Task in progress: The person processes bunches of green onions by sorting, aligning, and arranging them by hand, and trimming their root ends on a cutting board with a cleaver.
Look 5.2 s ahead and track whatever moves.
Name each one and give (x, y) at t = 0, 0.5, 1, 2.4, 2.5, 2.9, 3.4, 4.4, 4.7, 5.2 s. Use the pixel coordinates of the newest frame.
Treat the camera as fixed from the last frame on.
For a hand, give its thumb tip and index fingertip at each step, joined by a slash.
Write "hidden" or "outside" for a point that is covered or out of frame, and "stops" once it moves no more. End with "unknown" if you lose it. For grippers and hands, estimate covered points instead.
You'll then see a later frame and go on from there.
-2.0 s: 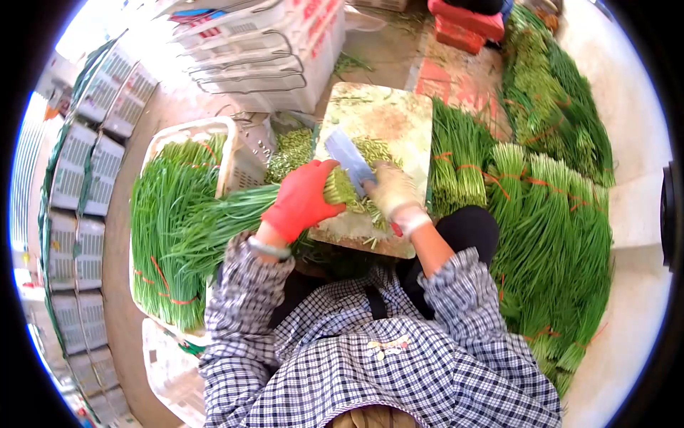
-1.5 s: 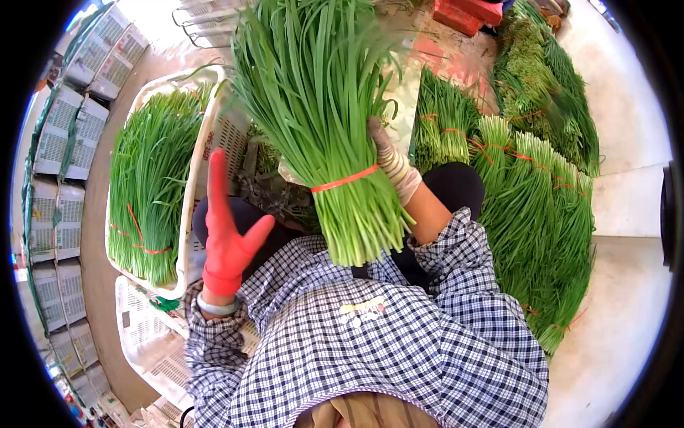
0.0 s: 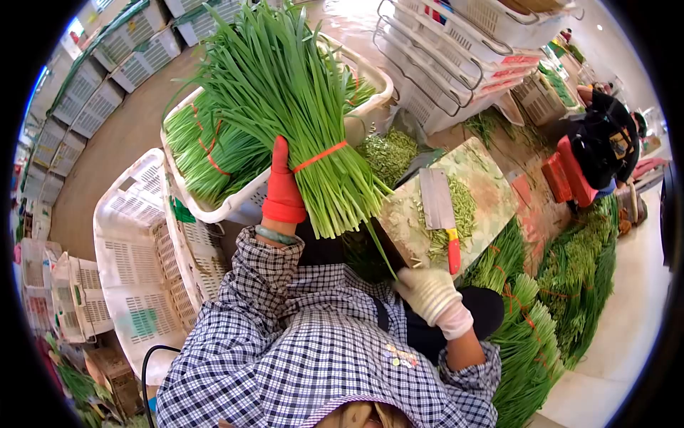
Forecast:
bunch of green onions tied with a red band: (294, 123) (288, 121) (321, 123) (369, 197) (370, 205) (372, 210) (380, 217) (378, 220) (376, 215) (374, 226)
left hand: (277, 139)/(318, 131) (268, 139)/(306, 128) (312, 153)/(331, 138) (329, 208)/(356, 187) (335, 212)/(359, 189) (341, 201)/(380, 204) (354, 211)/(385, 215) (354, 220)/(381, 220) (351, 215)/(387, 225) (352, 217)/(385, 235)
right hand: (397, 286)/(408, 287) (548, 239)/(556, 225) (386, 198)/(392, 195) (409, 215)/(393, 200) (402, 225)/(391, 211) (394, 236)/(384, 224) (390, 250)/(390, 241) (393, 247)/(388, 239) (372, 277)/(380, 256) (368, 281)/(366, 269)

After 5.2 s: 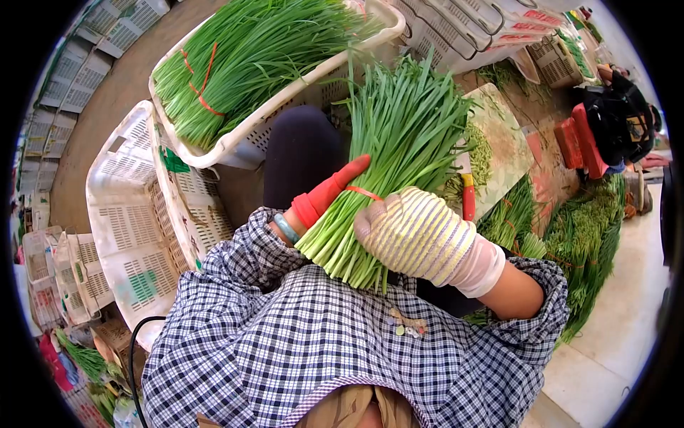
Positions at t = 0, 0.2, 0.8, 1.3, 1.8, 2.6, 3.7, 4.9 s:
bunch of green onions tied with a red band: (385, 166) (387, 171) (392, 183) (392, 187) (393, 189) (382, 169) (405, 115) (360, 181)
left hand: (359, 155)/(397, 177) (349, 186)/(390, 183) (361, 226)/(370, 174) (361, 229)/(375, 179) (364, 202)/(388, 189) (361, 150)/(401, 170) (372, 159)/(386, 144) (290, 217)/(310, 197)
right hand: (378, 232)/(375, 217) (383, 240)/(376, 224) (388, 250)/(378, 235) (374, 243)/(370, 230) (366, 249)/(364, 232) (386, 288)/(373, 264) (529, 112)/(561, 94) (536, 147)/(536, 143)

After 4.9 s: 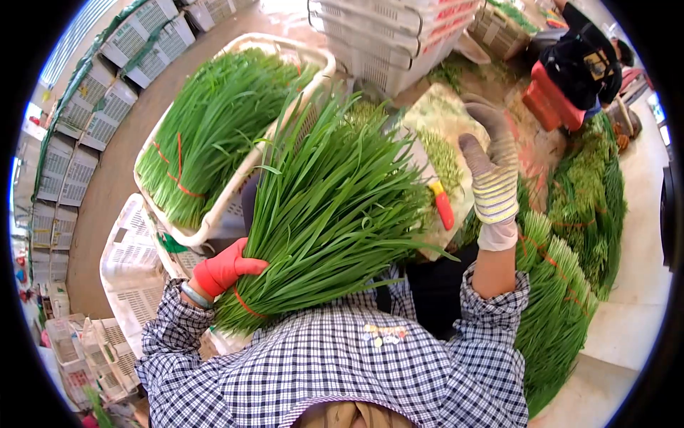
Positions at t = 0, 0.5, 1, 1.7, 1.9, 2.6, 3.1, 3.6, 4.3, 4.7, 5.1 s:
bunch of green onions tied with a red band: (321, 225) (326, 240) (332, 246) (334, 241) (335, 239) (328, 242) (317, 241) (317, 244) (331, 263) (332, 261) (322, 240)
small green leaf tip: hidden hidden hidden hidden hidden hidden hidden hidden hidden (424, 172) (433, 146)
left hand: (267, 271)/(284, 250) (279, 290)/(287, 269) (290, 313)/(293, 273) (290, 306)/(293, 271) (291, 305)/(294, 270) (290, 298)/(295, 266) (284, 282)/(288, 263) (293, 287)/(294, 265) (302, 292)/(300, 267) (303, 296)/(304, 269) (278, 279)/(280, 260)
right hand: (458, 134)/(459, 129) (439, 177)/(427, 183) (406, 201)/(405, 195) (425, 212)/(422, 216) (421, 227)/(426, 220) (425, 209)/(421, 183) (333, 252)/(330, 239) (320, 263)/(330, 252) (353, 182)/(360, 154) (348, 179)/(353, 174) (471, 147)/(471, 133)

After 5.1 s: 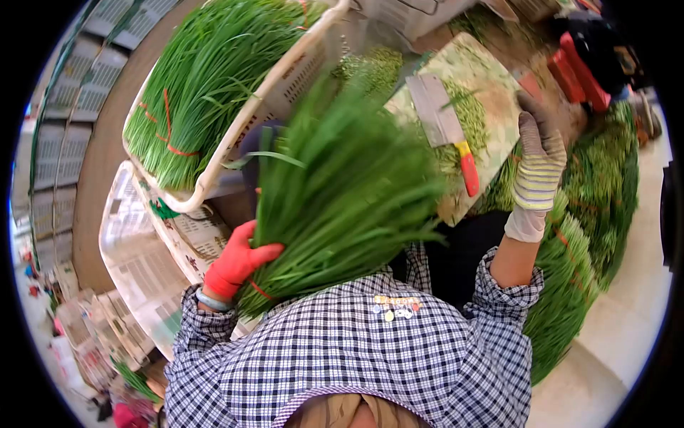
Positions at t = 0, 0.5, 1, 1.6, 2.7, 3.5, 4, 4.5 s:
bunch of green onions tied with a red band: (331, 203) (266, 150) (267, 151) (359, 204) (306, 166) (279, 163) (291, 166) (299, 166)
left hand: (280, 251)/(283, 226) (227, 203)/(231, 188) (233, 201)/(235, 184) (253, 268)/(244, 189) (267, 184)/(263, 152) (240, 168)/(240, 147) (253, 175)/(253, 150) (258, 179)/(258, 152)
right hand: (518, 114)/(519, 97) (384, 183)/(393, 163) (377, 148)/(369, 146) (430, 183)/(422, 165) (357, 162)/(365, 150) (307, 215)/(310, 178) (343, 165)/(342, 133) (368, 54)/(372, 38)

